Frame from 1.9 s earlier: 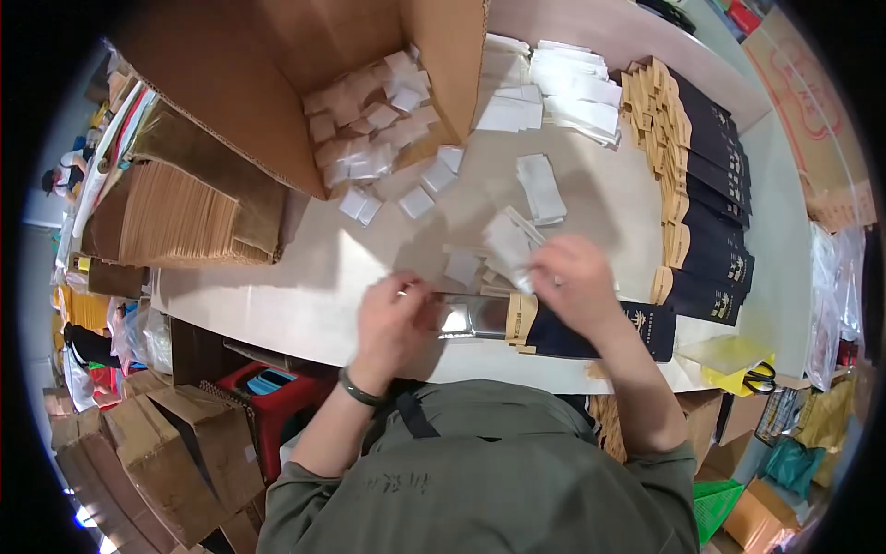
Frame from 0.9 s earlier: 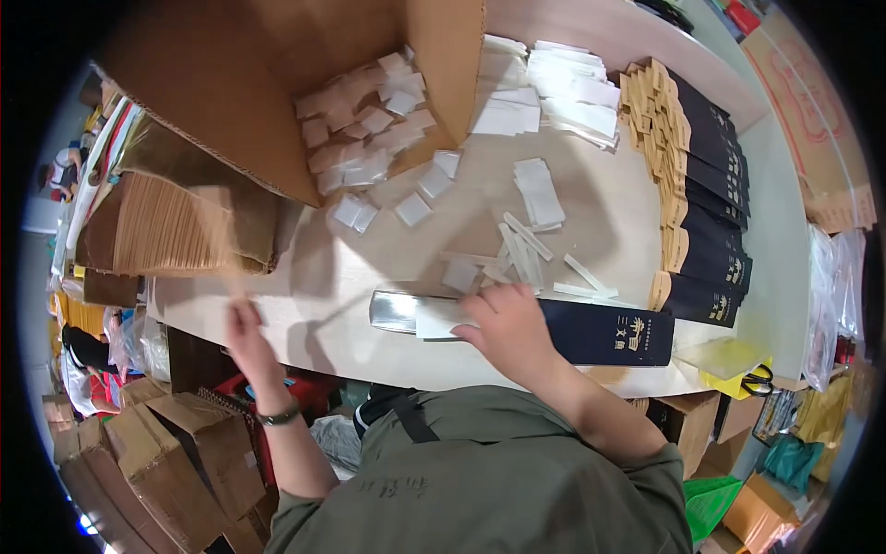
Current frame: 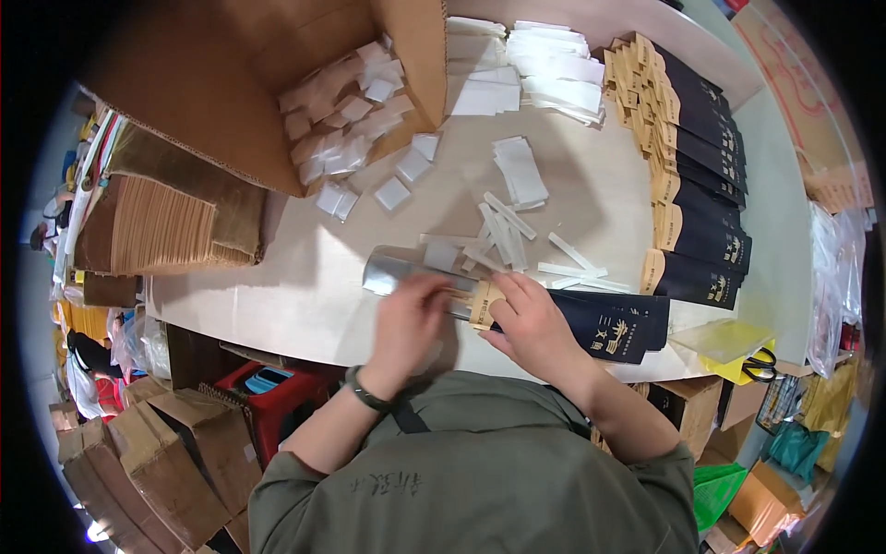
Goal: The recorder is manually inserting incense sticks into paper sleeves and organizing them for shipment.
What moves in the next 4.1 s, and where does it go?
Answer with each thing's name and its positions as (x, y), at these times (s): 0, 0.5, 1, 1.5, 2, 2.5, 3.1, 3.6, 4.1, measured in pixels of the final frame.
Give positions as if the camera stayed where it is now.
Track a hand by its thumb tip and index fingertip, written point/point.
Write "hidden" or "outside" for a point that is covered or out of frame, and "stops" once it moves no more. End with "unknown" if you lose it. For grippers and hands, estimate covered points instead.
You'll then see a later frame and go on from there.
metal guide scoop: (399, 276) (444, 264) (478, 287) (429, 322) (402, 318) (402, 318) (402, 318) (402, 318) (377, 294)
navy and gold paper sleeve: (568, 321) (698, 269) stops
navy and gold paper sleeve: hidden (584, 318) (593, 318) (559, 313) (543, 315) (543, 315) (569, 301) (571, 319) (547, 320)
pair of wooden sticks: (460, 295) hidden hidden hidden hidden hidden hidden (379, 325) (433, 307)
white folded napkin: hidden hidden hidden hidden hidden (534, 163) (389, 315) (392, 316) hidden
small square plastic packet: (440, 255) (440, 255) (440, 255) (440, 255) (403, 257) hidden hidden hidden hidden
paper-wrapped toothpick: hidden hidden hidden hidden (560, 265) (489, 290) (396, 321) hidden hidden
left hand: (445, 305)/(442, 282) (418, 327)/(403, 301) (447, 341)/(440, 300) (443, 340)/(438, 289) (394, 270)/(388, 265) (251, 243)/(241, 233) (172, 232)/(173, 236) (320, 336)/(318, 335) (427, 322)/(422, 298)
right hand: (492, 337)/(498, 311) (578, 254)/(593, 252) (500, 326)/(525, 314) (479, 312)/(489, 311) (567, 236)/(578, 239) (549, 186)/(556, 183) (430, 320)/(432, 316) (463, 350)/(470, 325) (465, 346)/(463, 316)

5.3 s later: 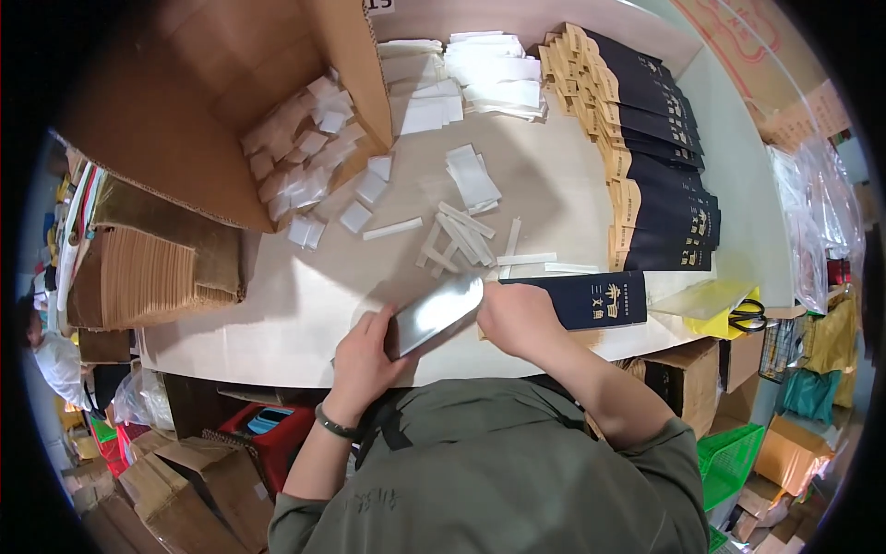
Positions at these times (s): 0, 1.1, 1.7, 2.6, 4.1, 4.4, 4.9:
metal guide scoop: (436, 314) (413, 335) (374, 345) (363, 319) (428, 325) (411, 346) (391, 353)
navy and gold paper sleeve: (568, 301) (525, 315) (544, 306) (552, 313) (656, 252) stops
navy and gold paper sleeve: hidden hidden hidden hidden (572, 305) (555, 306) (503, 326)
white folded napkin: hidden (476, 171) (382, 331) hidden hidden hidden hidden
left hand: (410, 352)/(392, 307) (389, 348)/(391, 334) (191, 268)/(191, 271) (411, 328)/(414, 321) (399, 369)/(381, 326) (405, 372)/(394, 319) (353, 229)/(346, 213)
right hand: (480, 308)/(491, 308) (484, 185)/(495, 186) (417, 339)/(417, 334) (457, 352)/(448, 322) (476, 310)/(487, 311) (444, 324)/(454, 323) (489, 228)/(492, 224)

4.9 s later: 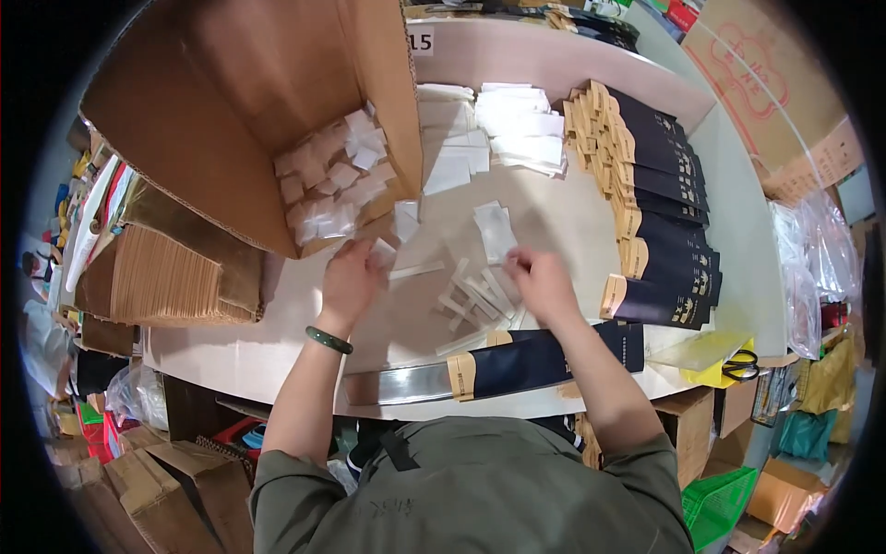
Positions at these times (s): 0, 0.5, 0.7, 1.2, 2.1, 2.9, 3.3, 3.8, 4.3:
metal guide scoop: (401, 385) (420, 381) (417, 378) (390, 383) (390, 383) (390, 383) (390, 383) (390, 383) (399, 364)
navy and gold paper sleeve: (526, 364) (526, 364) (526, 364) (526, 364) (537, 370) (566, 360) (553, 364) (546, 360) (536, 368)
pair of wooden sticks: hidden hidden hidden hidden hidden hidden hidden (371, 381) (413, 365)
white folded napkin: hidden (500, 230) (498, 227) (388, 371) (395, 382) (395, 382) (395, 382) (395, 382) (421, 361)
small square plastic packet: (381, 253) (399, 382) (394, 378) hidden hidden hidden hidden hidden hidden
left hand: (376, 264)/(370, 247) (395, 388)/(384, 385) (389, 376)/(377, 380) (251, 315)/(241, 318) (225, 281)/(220, 283) (234, 249)/(210, 243) (195, 290)/(188, 284) (302, 392)/(305, 385) (389, 365)/(385, 356)
right hand: (504, 275)/(507, 272) (518, 233)/(525, 232) (518, 230)/(520, 231) (429, 373)/(423, 366) (438, 390)/(440, 380) (455, 370)/(459, 365) (454, 384)/(458, 380) (474, 401)/(474, 378) (461, 396)/(459, 372)

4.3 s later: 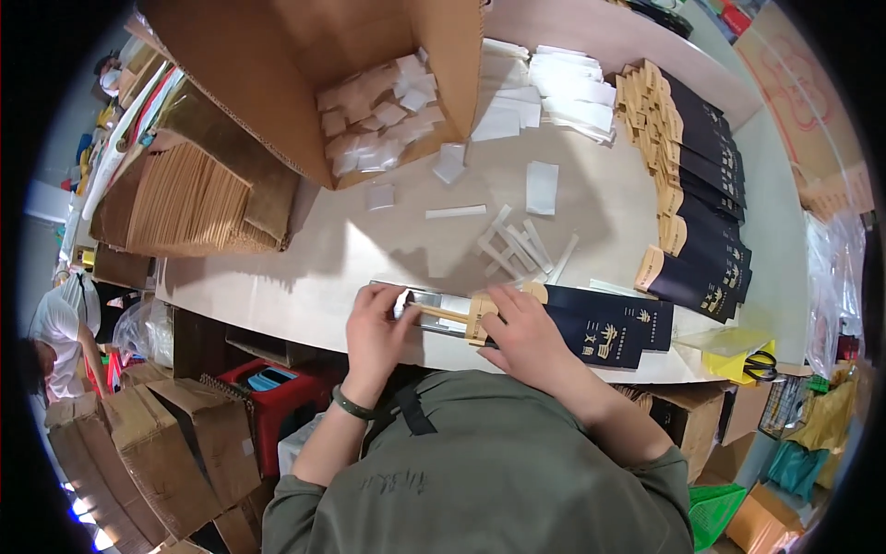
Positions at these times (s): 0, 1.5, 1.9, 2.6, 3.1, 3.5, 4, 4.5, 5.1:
metal guide scoop: (426, 309) (454, 338) (438, 323) (460, 326) (415, 330) (415, 330) (415, 330) (431, 304) (474, 278)
navy and gold paper sleeve: (568, 332) (696, 218) (696, 218) (696, 218) (696, 218) (696, 218) (696, 218) (696, 218) hidden
navy and gold paper sleeve: hidden (609, 322) (579, 328) (579, 328) (579, 328) (579, 328) (587, 323) (573, 331) (703, 248)
pair of wooden sticks: hidden hidden hidden hidden hidden hidden (412, 319) (448, 307) hidden
white folded napkin: (541, 188) (541, 188) (541, 188) (542, 187) (417, 314) (416, 326) (434, 332) (452, 306) hidden
paper-wrapped toothpick: hidden hidden (577, 275) (497, 305) (431, 328) hidden hidden hidden hidden
left hand: (416, 309)/(413, 300) (429, 363)/(431, 310) (384, 218)/(377, 193) (427, 333)/(427, 317) (226, 192)/(221, 188) (208, 192)/(205, 192) (345, 338)/(347, 336) (424, 306)/(418, 296) (446, 340)/(431, 318)
right hand: (486, 352)/(488, 325) (499, 326)/(504, 324) (594, 281)/(603, 277) (545, 197)/(552, 199) (455, 320)/(455, 316) (439, 330)/(444, 328) (464, 347)/(472, 327) (486, 348)/(492, 317) (611, 271)/(629, 253)

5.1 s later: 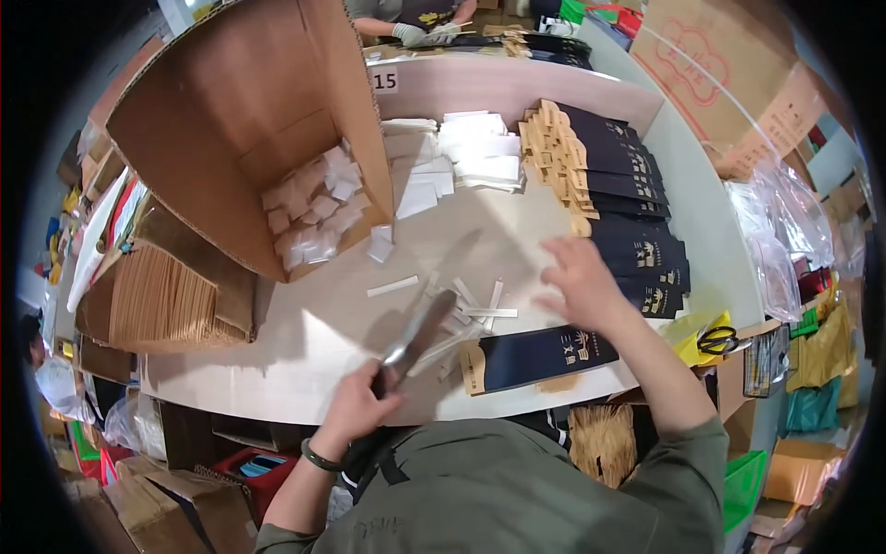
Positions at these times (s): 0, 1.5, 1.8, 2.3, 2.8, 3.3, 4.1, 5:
metal guide scoop: (417, 342) (388, 377) (402, 379) (367, 376) (367, 376) (367, 376) (367, 376) (378, 374)
navy and gold paper sleeve: (540, 357) (540, 357) (540, 357) (540, 357) (540, 357) (532, 357) (518, 363) (509, 361)
pair of wooden sticks: hidden hidden hidden hidden hidden (376, 387) (408, 391) (411, 385)
white folded napkin: hidden hidden (415, 205) (429, 244) (386, 373) (390, 367) (407, 368) (409, 368)
small square plastic packet: (379, 249) (351, 261) (379, 381) (388, 371) hidden hidden hidden hidden
paper-wrapped toothpick: hidden (454, 250) (414, 204) (404, 286) (395, 388) hidden hidden hidden
left hand: (405, 401)/(388, 385) (356, 261)/(346, 252) (376, 381)/(367, 373) (250, 325)/(235, 317) (185, 300)/(184, 298) (313, 397)/(316, 394) (397, 396)/(386, 382) (386, 380)/(368, 365)
right hand: (535, 305)/(546, 284) (472, 261)/(475, 257) (425, 203)/(426, 202) (446, 262)/(446, 265) (403, 384)/(411, 372) (444, 396)/(450, 376) (433, 398)/(411, 363) (436, 399)/(417, 361)

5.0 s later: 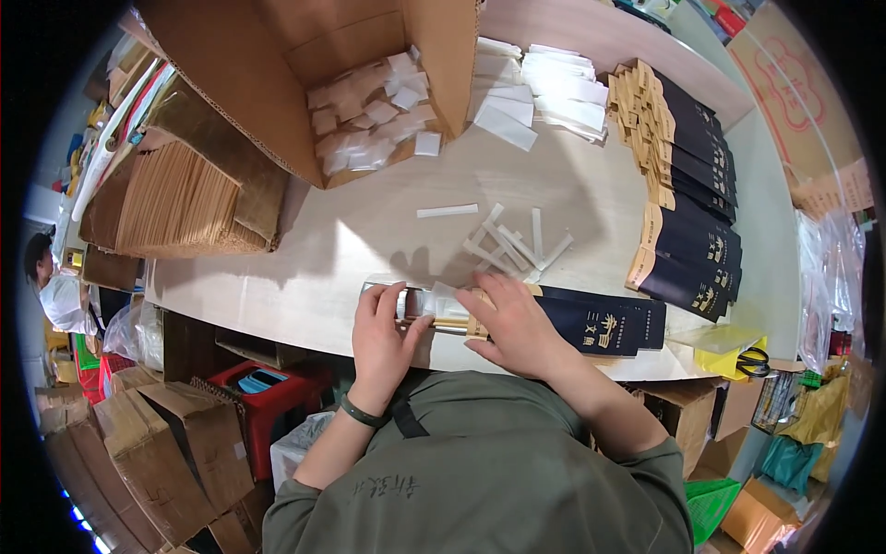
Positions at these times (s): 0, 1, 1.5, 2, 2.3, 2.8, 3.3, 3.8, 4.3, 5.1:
metal guide scoop: (415, 305) (411, 308) (446, 266) (513, 235) (458, 313) (420, 318) stops
navy and gold paper sleeve: (561, 321) (579, 318) (698, 278) stops
navy and gold paper sleeve: hidden hidden (591, 318) (599, 318) (602, 314) (563, 319) (563, 319) (563, 319) (563, 319) (572, 321)
white folded napkin: (505, 127) (505, 127) (505, 127) (505, 127) (505, 127) (505, 127) (505, 127) (483, 162) (409, 317) hidden
small square plastic packet: hidden hidden hidden hidden hidden hidden (426, 180) (415, 314) hidden hidden
left hand: (419, 312)/(403, 292) (487, 313)/(487, 282) (412, 336)/(398, 311) (480, 296)/(473, 266) (426, 348)/(415, 294) (432, 162)/(418, 152) (407, 185)/(405, 179) (290, 250)/(276, 229) (205, 189)/(204, 192) (380, 314)/(378, 309)
right hand: (470, 344)/(460, 298) (490, 340)/(487, 308) (609, 240)/(624, 235) (509, 311)/(530, 314) (515, 307)/(521, 310) (471, 210)/(480, 206) (491, 175)/(498, 174) (501, 189)/(506, 185) (413, 318)/(424, 312) (483, 358)/(490, 330)

